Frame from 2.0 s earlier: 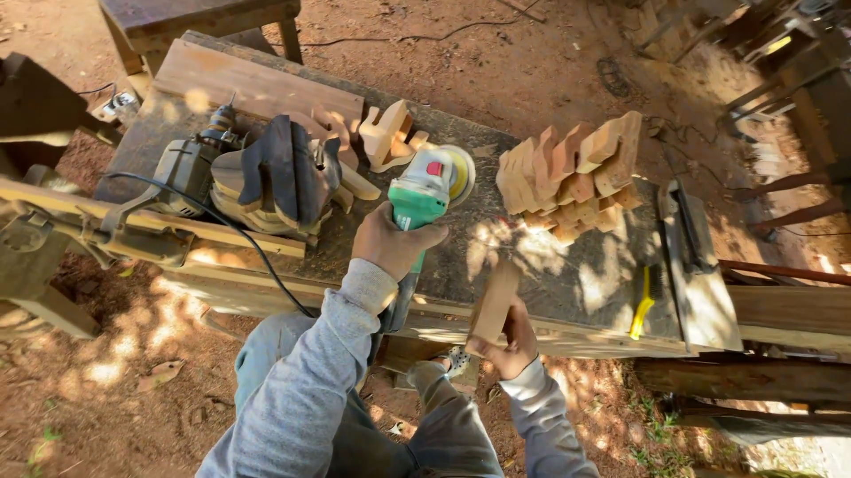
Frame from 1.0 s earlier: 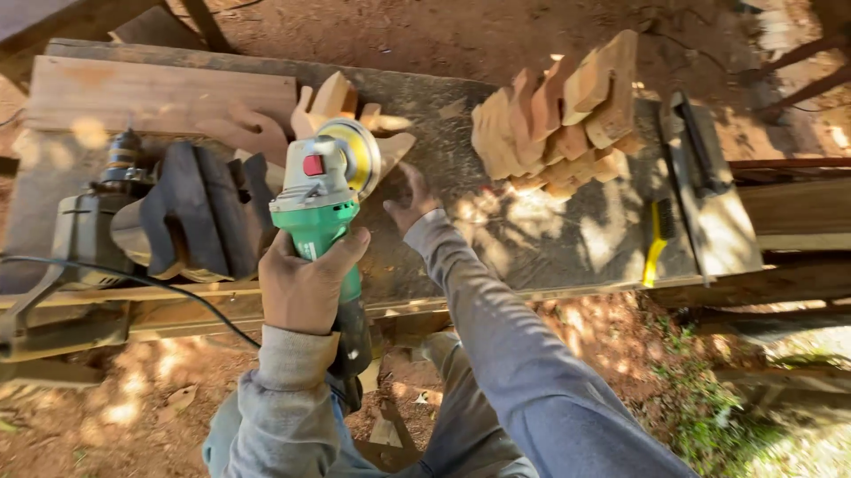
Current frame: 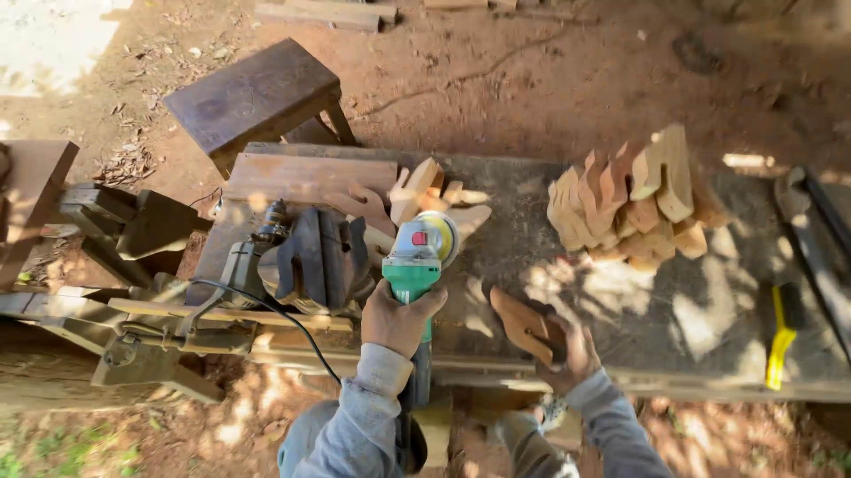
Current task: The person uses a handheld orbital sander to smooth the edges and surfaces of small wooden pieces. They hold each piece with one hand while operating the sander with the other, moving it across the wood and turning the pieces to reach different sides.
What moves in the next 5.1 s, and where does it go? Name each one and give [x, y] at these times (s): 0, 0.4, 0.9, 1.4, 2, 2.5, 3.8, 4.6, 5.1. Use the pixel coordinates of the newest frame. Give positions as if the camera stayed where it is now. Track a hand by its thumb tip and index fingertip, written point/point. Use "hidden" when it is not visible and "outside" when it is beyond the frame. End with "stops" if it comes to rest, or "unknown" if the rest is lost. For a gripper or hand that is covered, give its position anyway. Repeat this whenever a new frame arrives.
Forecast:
green handheld power sander: [416, 266] [487, 302] [503, 315] [527, 324] [558, 332] [553, 332] [535, 347] [517, 327] [506, 315]
reddish-brown notched wooden piece: [527, 327] [533, 318] [546, 324] [556, 333] [529, 317] [518, 315] [522, 316] [542, 329] [539, 328]
left hand: [440, 294]/[421, 290] [501, 334]/[469, 322] [518, 347]/[482, 330] [543, 359]/[505, 340] [569, 366]/[534, 346] [567, 366]/[531, 348] [537, 382]/[506, 361] [527, 360]/[492, 342] [521, 347]/[484, 331]
right hand: [540, 357]/[562, 311] [525, 345]/[569, 311] [536, 349]/[586, 317] [533, 352]/[587, 319] [534, 353]/[579, 320] stops

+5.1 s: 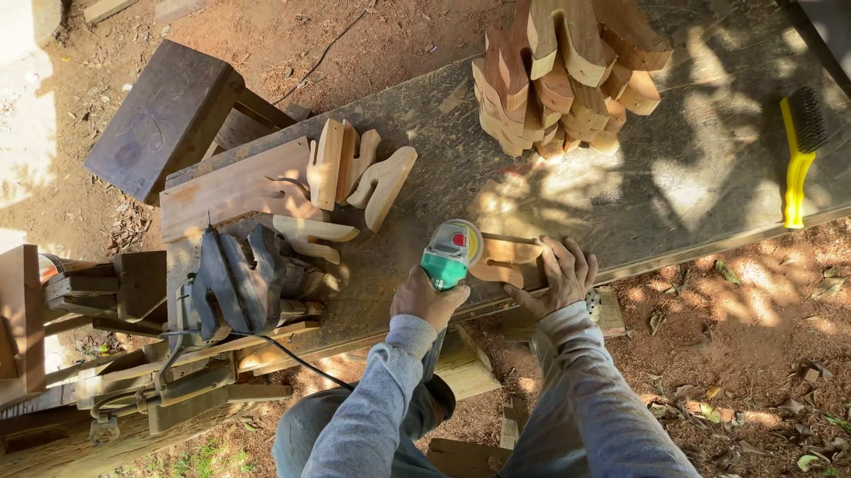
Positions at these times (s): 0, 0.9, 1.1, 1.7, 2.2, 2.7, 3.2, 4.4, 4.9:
green handheld power sander: [448, 262] [473, 261] [482, 261] [506, 261] [486, 259] [455, 258] [449, 258] [509, 260] [483, 259]
reddish-brown notched wooden piece: [501, 258] [509, 255] [515, 256] [474, 251] [517, 255] [503, 256] [501, 256] [476, 252] [514, 255]
left hand: [467, 291]/[435, 283] [491, 292]/[457, 285] [500, 292]/[465, 285] [514, 292]/[483, 285] [503, 290]/[468, 284] [473, 286]/[439, 282] [471, 285]/[436, 279] [519, 293]/[486, 282] [503, 287]/[468, 281]

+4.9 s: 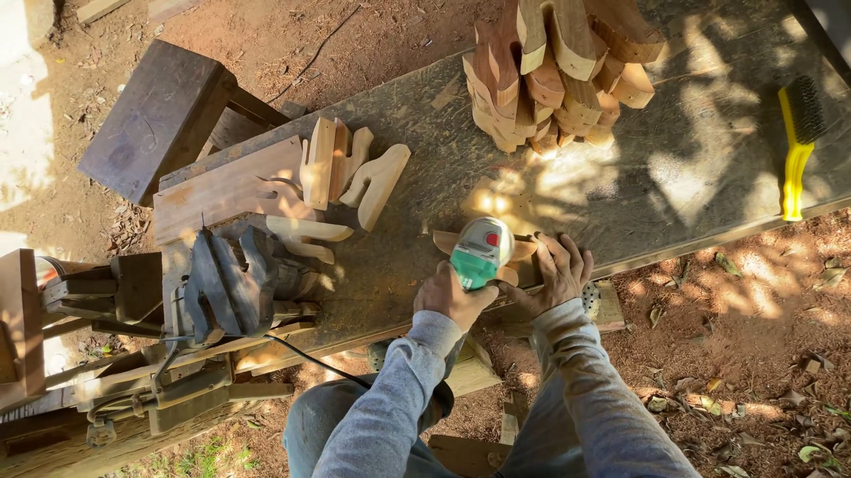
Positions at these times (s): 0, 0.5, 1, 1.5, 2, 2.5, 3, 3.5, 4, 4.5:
green handheld power sander: [477, 259] [444, 256] [451, 266] [481, 281] [488, 284] [458, 268] [438, 259] [463, 262] [485, 260] [504, 261]
reddish-brown notched wooden piece: [509, 254] [498, 254] [500, 254] [476, 247] [476, 248] [503, 254] [497, 254] [507, 254] [520, 255] [470, 251]
left hand: [497, 286]/[462, 281] [470, 280]/[432, 275] [472, 294]/[438, 286] [491, 315]/[461, 303] [496, 319]/[465, 306] [474, 298]/[442, 291] [460, 286]/[427, 280] [482, 291]/[447, 284] [502, 292]/[466, 283] [511, 293]/[485, 283]

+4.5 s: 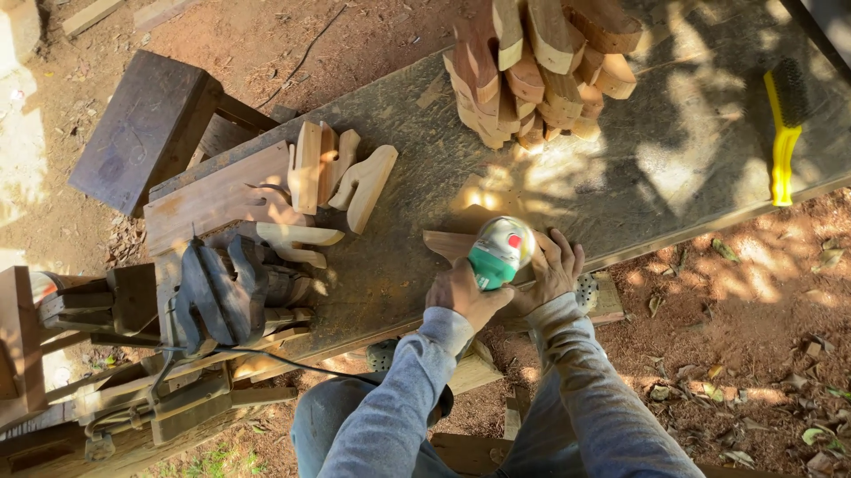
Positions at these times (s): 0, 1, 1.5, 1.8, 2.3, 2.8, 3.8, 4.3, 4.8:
green handheld power sander: [496, 258] [416, 248] [443, 250] [453, 248] [474, 245] [493, 245] [499, 268] [479, 253] [445, 243]
reddish-brown notched wooden piece: [463, 248] [499, 235] [504, 239] [509, 241] [515, 243] [470, 231] [479, 232] [514, 244] [503, 240]
left hand: [503, 290]/[478, 280] [438, 278]/[412, 275] [462, 276]/[430, 272] [471, 276]/[438, 271] [487, 278]/[458, 270] [506, 278]/[473, 267] [502, 303]/[474, 290] [494, 286]/[461, 275] [469, 271]/[435, 269]
right hand: [488, 285]/[523, 231] [503, 286]/[540, 218] [510, 274]/[530, 216] stops

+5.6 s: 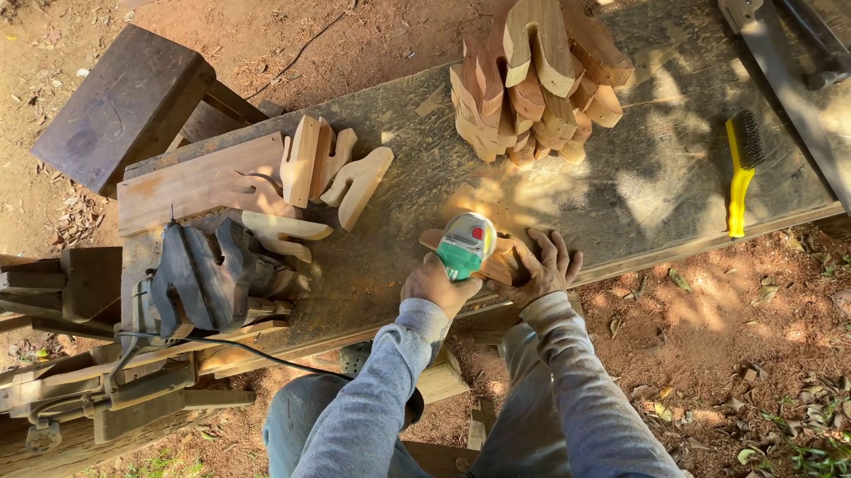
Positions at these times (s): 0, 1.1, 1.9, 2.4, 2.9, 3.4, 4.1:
green handheld power sander: [464, 251] [444, 250] [462, 264] [481, 279] [474, 275] [456, 264] [426, 255]
reddish-brown notched wooden piece: [500, 259] [490, 255] [499, 258] [469, 245] [464, 244] [495, 256] [487, 256]
left hand: [477, 283]/[445, 274] [463, 280]/[429, 273] [476, 297]/[443, 288] [484, 314]/[458, 297] [481, 311]/[449, 296] [467, 299]/[436, 289] [445, 285]/[411, 278]

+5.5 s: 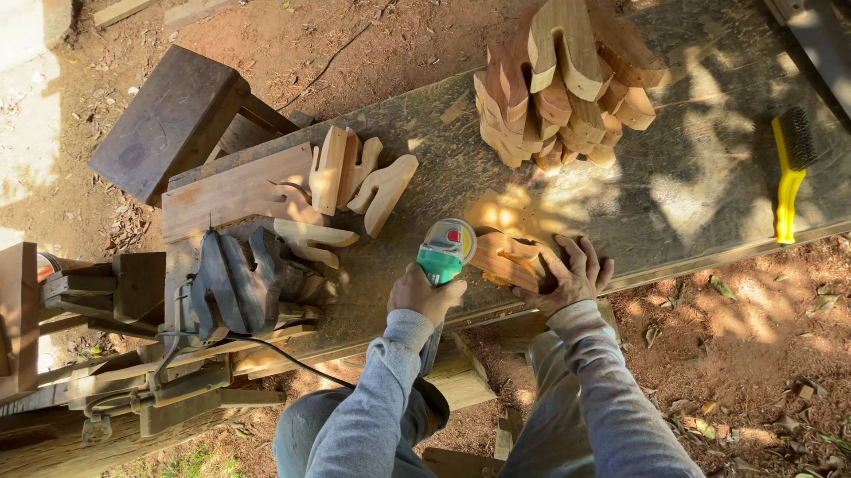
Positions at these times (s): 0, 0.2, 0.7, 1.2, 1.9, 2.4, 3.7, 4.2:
green handheld power sander: [443, 256] [453, 255] [472, 253] [498, 257] [394, 231] [404, 268] [457, 284] [450, 273]
reddish-brown notched wooden piece: [504, 260] [509, 261] [516, 260] [522, 265] [512, 245] [538, 247] [556, 239] [547, 234]
left hand: [467, 286]/[431, 281] [475, 284]/[439, 279] [492, 282]/[455, 275] [509, 292]/[478, 281] [427, 260]/[399, 257] [431, 304]/[412, 289] [467, 328]/[463, 308] [461, 312]/[446, 299]
right hand: [511, 294]/[537, 245] [511, 295]/[537, 244] [517, 298]/[537, 241] [512, 295]/[537, 241] [528, 278]/[555, 232] [547, 273]/[563, 244] [548, 255]/[550, 237] [544, 257]/[548, 229]

